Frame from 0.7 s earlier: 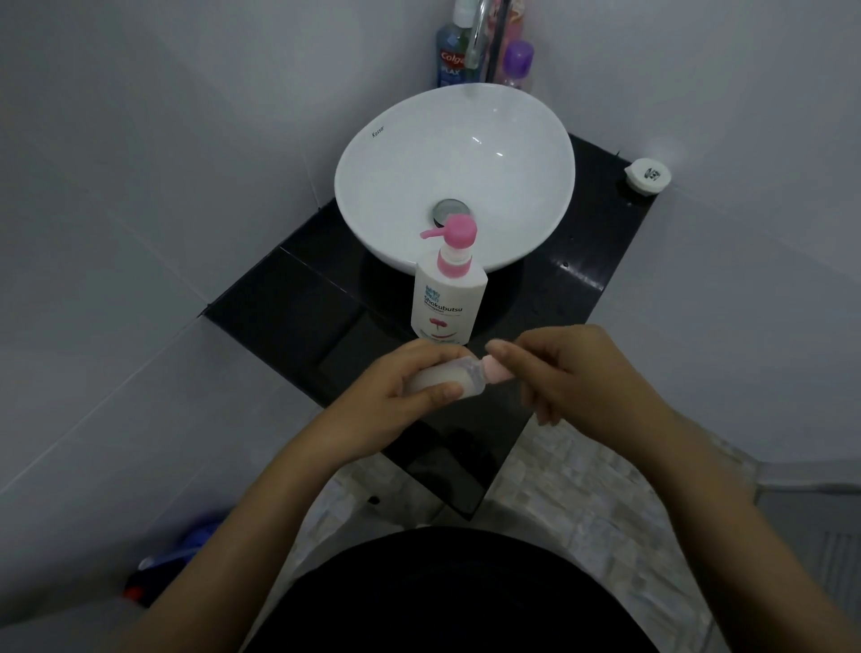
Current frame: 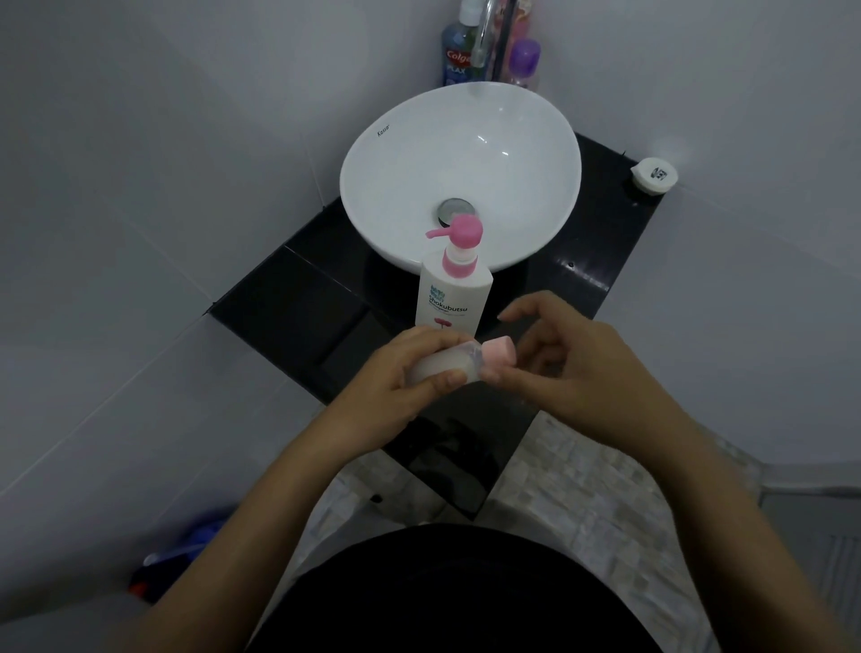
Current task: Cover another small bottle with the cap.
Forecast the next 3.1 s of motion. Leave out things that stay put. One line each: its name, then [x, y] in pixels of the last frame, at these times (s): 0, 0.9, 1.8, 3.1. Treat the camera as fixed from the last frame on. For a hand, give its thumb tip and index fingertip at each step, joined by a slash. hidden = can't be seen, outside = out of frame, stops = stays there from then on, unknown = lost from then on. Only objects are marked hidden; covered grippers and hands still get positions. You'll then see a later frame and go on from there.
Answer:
small translucent bottle: [447, 365] [451, 357] [449, 352] [450, 415]
small pink bottle cap: [499, 353] [495, 345] [494, 337] [455, 401]
left hand: [466, 371]/[481, 343] [470, 362]/[487, 334] [466, 358]/[481, 327] [410, 400]/[415, 380]
right hand: [481, 367]/[494, 328] [501, 326]/[494, 337] [495, 334]/[487, 333] [449, 403]/[452, 386]

